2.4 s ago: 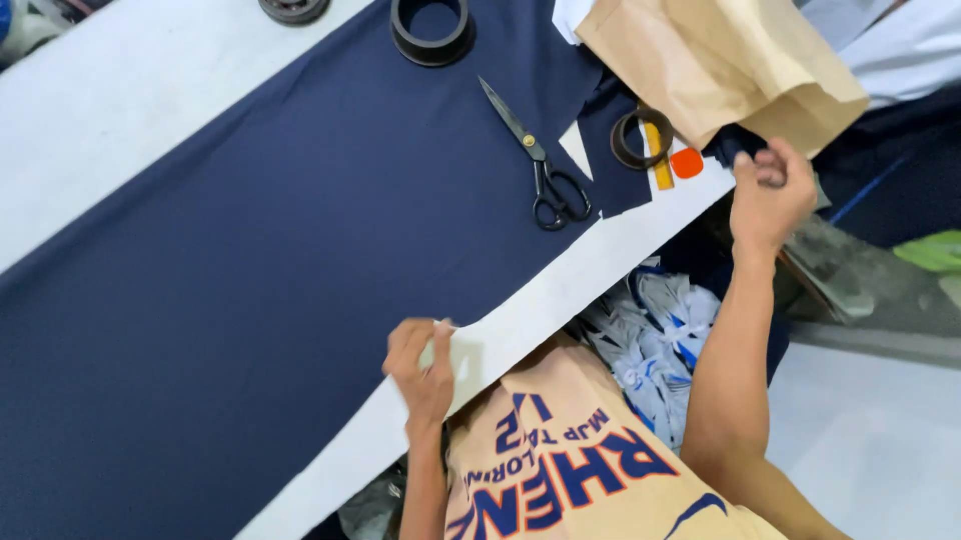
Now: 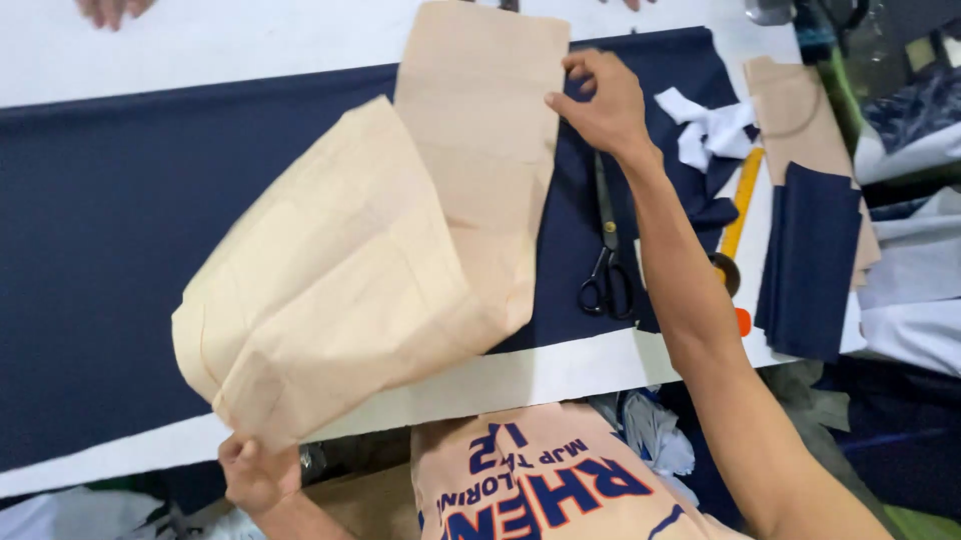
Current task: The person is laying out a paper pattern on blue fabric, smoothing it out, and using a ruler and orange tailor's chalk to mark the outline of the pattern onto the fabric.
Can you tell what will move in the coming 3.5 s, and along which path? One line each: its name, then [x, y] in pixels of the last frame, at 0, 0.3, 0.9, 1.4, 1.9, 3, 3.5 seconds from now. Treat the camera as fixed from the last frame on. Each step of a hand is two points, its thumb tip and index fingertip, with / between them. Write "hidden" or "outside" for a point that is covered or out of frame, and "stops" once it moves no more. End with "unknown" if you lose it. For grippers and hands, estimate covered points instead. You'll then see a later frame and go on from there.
tan paper trouser pattern: [405, 240] [445, 235] [473, 217] [484, 219] [483, 209] [475, 260] [405, 274]
wide black ring weight: [580, 78] [588, 69] [594, 77] [669, 104] stops
left hand: [251, 446]/[246, 431] [280, 378]/[285, 366] [329, 289]/[318, 274] [333, 282]/[320, 271] [367, 287]/[346, 278] [310, 346]/[292, 335] [138, 440]/[86, 435]
right hand: [544, 102]/[559, 66] [551, 100]/[589, 38] [564, 108]/[608, 43] [634, 111]/[689, 65] [629, 223]/[635, 217] [599, 294]/[603, 288] [445, 400]/[448, 380]

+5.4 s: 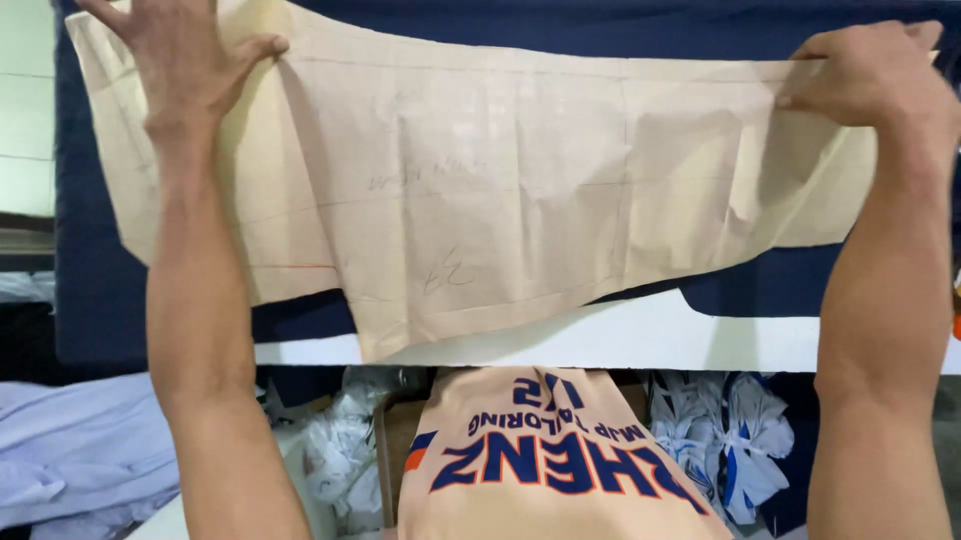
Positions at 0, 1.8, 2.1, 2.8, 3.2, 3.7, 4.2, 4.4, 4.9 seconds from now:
tan paper trouser pattern: [488, 180] hidden [473, 168] [512, 165] [524, 176] [521, 175] [507, 185] [502, 180] [483, 184]
black-handled tailor's scissors: hidden hidden hidden [924, 211] [944, 232] [929, 242] stops

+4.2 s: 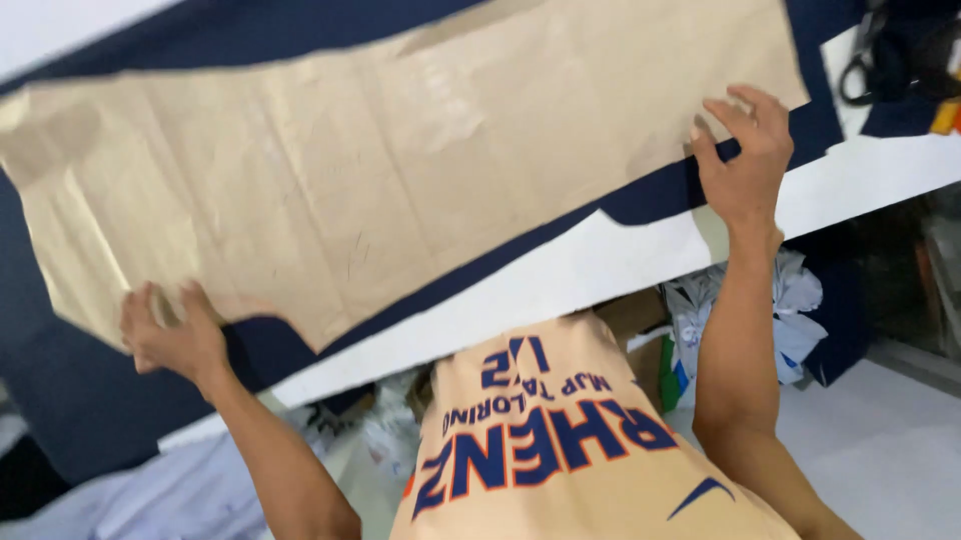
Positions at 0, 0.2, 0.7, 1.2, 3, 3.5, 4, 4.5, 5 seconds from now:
tan paper trouser pattern: [390, 165] [387, 159] [374, 168] [407, 143] [370, 166] [370, 160] [396, 154] [389, 156] [416, 131]
left hand: [191, 289]/[149, 288] [137, 292]/[103, 301] [128, 278]/[103, 289] [98, 272]/[62, 296] [65, 286]/[74, 289] [90, 257]/[43, 258] [411, 207]/[376, 169] [415, 214]/[376, 171] [409, 225]/[371, 186]
right hand: [696, 127]/[702, 106] [632, 138]/[642, 106] [618, 150]/[628, 114] [641, 140]/[648, 106] [634, 130]/[650, 90] [643, 124]/[667, 82] [645, 126]/[665, 85] [651, 134]/[664, 94] [662, 130]/[676, 94]

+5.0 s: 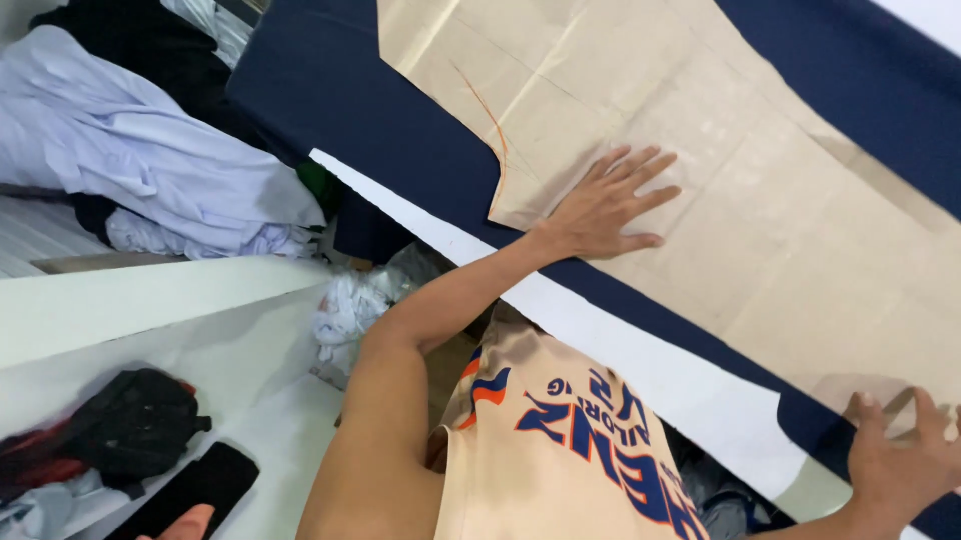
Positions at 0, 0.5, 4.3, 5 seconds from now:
tan paper trouser pattern: [691, 180] [678, 173] [672, 173] [665, 182]
left hand: [664, 242]/[680, 190] [647, 196]/[649, 146] [554, 213]/[594, 107] [520, 130]/[528, 31]
right hand: [869, 394]/[919, 389] [792, 340]/[853, 319] unknown

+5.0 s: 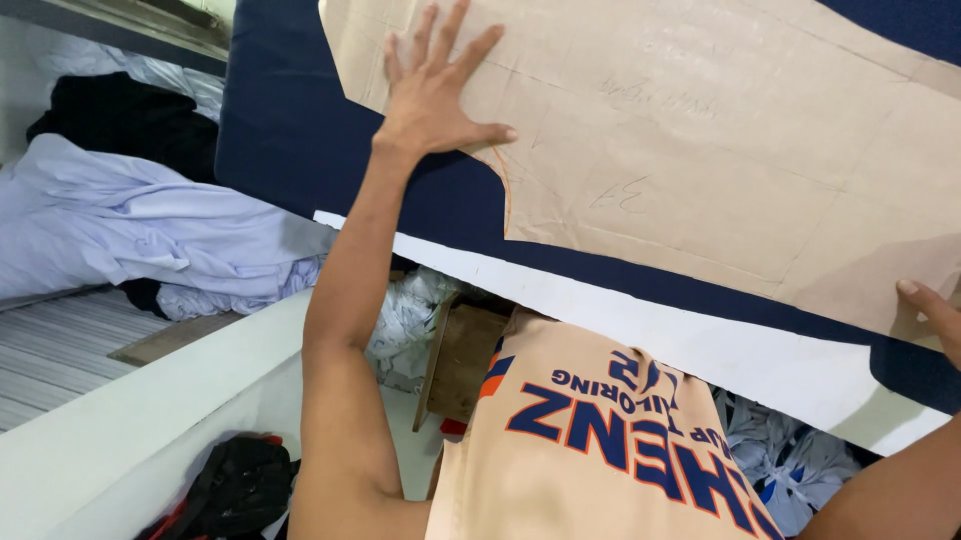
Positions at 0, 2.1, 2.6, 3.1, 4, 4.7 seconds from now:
tan paper trouser pattern: [691, 143] [699, 137] [709, 126] [712, 120] [701, 124] [752, 132]
right hand: [889, 282]/[888, 298] [903, 280]/outside [946, 279]/outside [957, 285]/outside [949, 303]/outside [923, 297]/outside

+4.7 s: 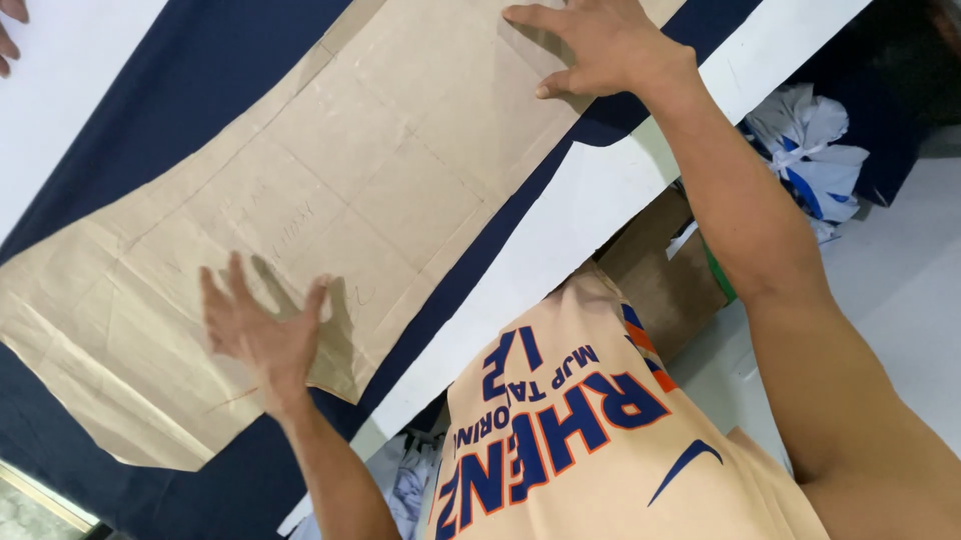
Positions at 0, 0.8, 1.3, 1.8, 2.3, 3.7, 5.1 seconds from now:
tan paper trouser pattern: [330, 195] [373, 194] [379, 185] [391, 190] [379, 190] [318, 237] [316, 221]
left hand: [320, 271]/[222, 252] [531, 136]/[538, 117] [539, 128]/[547, 115] [542, 127]/[551, 113] [539, 137]/[543, 129] [132, 316]/[69, 333] [70, 273]/[49, 313]
right hand: [540, 92]/[513, 10] [538, 89]/[508, 7] [589, 135]/[588, 110] [585, 117]/[588, 113] [531, 77]/[507, 58] [537, 118]/[493, 69] [528, 107]/[486, 53]

